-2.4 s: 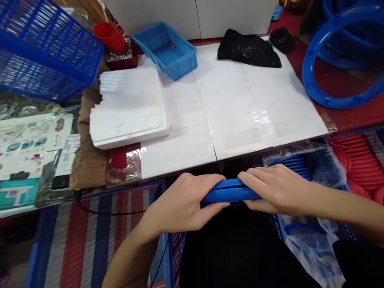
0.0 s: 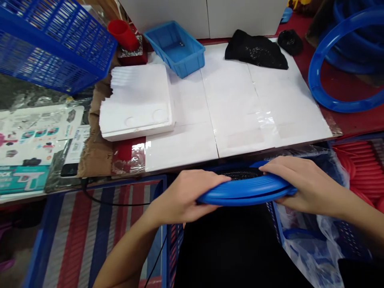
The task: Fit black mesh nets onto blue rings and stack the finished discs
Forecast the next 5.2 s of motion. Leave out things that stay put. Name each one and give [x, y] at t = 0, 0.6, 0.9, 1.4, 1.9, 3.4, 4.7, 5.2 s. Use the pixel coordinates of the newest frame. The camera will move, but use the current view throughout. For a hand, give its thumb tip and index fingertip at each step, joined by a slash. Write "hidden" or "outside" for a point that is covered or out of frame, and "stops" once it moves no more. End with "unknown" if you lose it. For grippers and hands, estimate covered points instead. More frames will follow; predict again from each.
blue ring disc with black mesh: [245, 185] [247, 185] [247, 186] [252, 185] [245, 182] [257, 188] [245, 188] [242, 194]
left hand: [219, 202]/[228, 181] [224, 197]/[235, 175] [228, 207]/[235, 175] [226, 203]/[236, 180] [215, 199]/[223, 179] [248, 207]/[259, 181] [217, 205]/[224, 180] [227, 220]/[226, 185]
right hand: [274, 187]/[260, 174] [265, 203]/[258, 176] [270, 199]/[260, 175] [272, 194]/[264, 177] [273, 187]/[264, 171] [268, 207]/[260, 180] [272, 195]/[265, 173] [261, 208]/[252, 186]

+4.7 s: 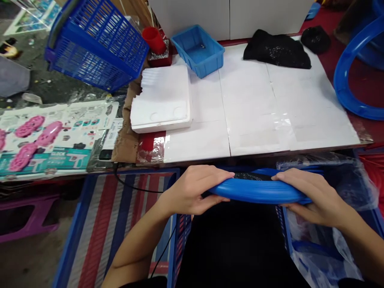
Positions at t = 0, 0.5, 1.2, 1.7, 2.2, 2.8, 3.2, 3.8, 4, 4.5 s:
blue ring disc with black mesh: [255, 186] [252, 192] [244, 188] [254, 189] [245, 184] [254, 181] [259, 180] [259, 180] [258, 179] [254, 178]
left hand: [226, 200]/[235, 176] [236, 214]/[237, 181] [215, 208]/[223, 180] [249, 209]/[250, 181] [247, 202]/[250, 184] [242, 196]/[249, 169] [255, 194]/[259, 174] [240, 192]/[252, 164] [241, 190]/[250, 169] [218, 183]/[225, 165]
right hand: [283, 197]/[278, 174] [271, 209]/[263, 185] [267, 206]/[262, 180] [265, 205]/[260, 182] [250, 201]/[246, 183] [268, 191]/[267, 173] [267, 193]/[268, 173] [275, 189]/[278, 171] [276, 190]/[278, 171] [285, 184]/[287, 172]

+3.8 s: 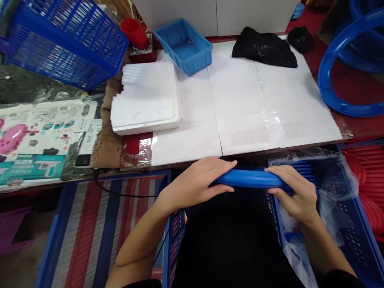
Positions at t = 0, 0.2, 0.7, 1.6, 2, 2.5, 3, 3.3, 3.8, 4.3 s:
blue ring disc with black mesh: [250, 178] [249, 178] [246, 177] [253, 176] [253, 180] [250, 181] [254, 183] [260, 184] [243, 183] [232, 170]
left hand: [233, 192]/[243, 164] [233, 191]/[242, 168] [210, 184]/[217, 165] [246, 186]/[248, 169] [242, 187]/[244, 175] [245, 189]/[256, 176] [241, 197]/[248, 174] [244, 200]/[250, 178] [220, 182]/[226, 163] [193, 172]/[182, 167]
right hand: [267, 187]/[268, 169] [267, 187]/[269, 169] [276, 181]/[277, 169] [268, 176]/[261, 167] [267, 190]/[266, 170] [256, 194]/[252, 178] [274, 192]/[268, 176] [276, 195]/[272, 173] [264, 191]/[256, 176] [319, 162]/[283, 155]

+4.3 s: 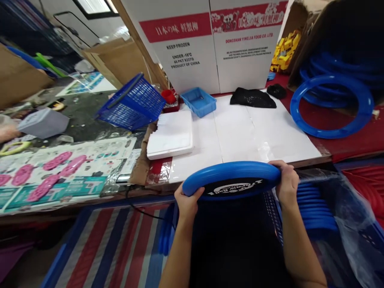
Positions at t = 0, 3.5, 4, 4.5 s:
right hand: [287, 168]/[266, 166] [209, 166]/[207, 163] [283, 129]/[291, 118] [292, 131]/[294, 126]

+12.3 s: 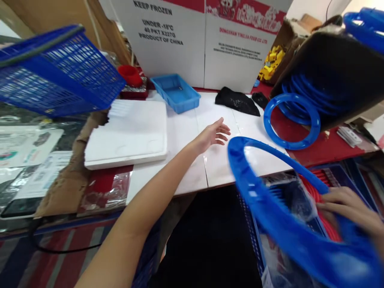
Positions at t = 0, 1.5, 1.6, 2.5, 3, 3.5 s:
blue plastic ring: [300, 212] [218, 161] [218, 160] [221, 158] stops
black mesh net: hidden [247, 106] [245, 109] [212, 131] [212, 128] [209, 144]
left hand: [225, 118]/[227, 131] [200, 130]/[209, 126] [202, 129]/[209, 122] [207, 109]/[210, 118] [199, 103]/[203, 113] [214, 114]/[217, 127]
right hand: [317, 207]/[309, 203] [260, 96]/[256, 97] [251, 97]/[249, 100] [219, 117]/[216, 115] [217, 123]/[212, 116] [214, 131]/[211, 110]

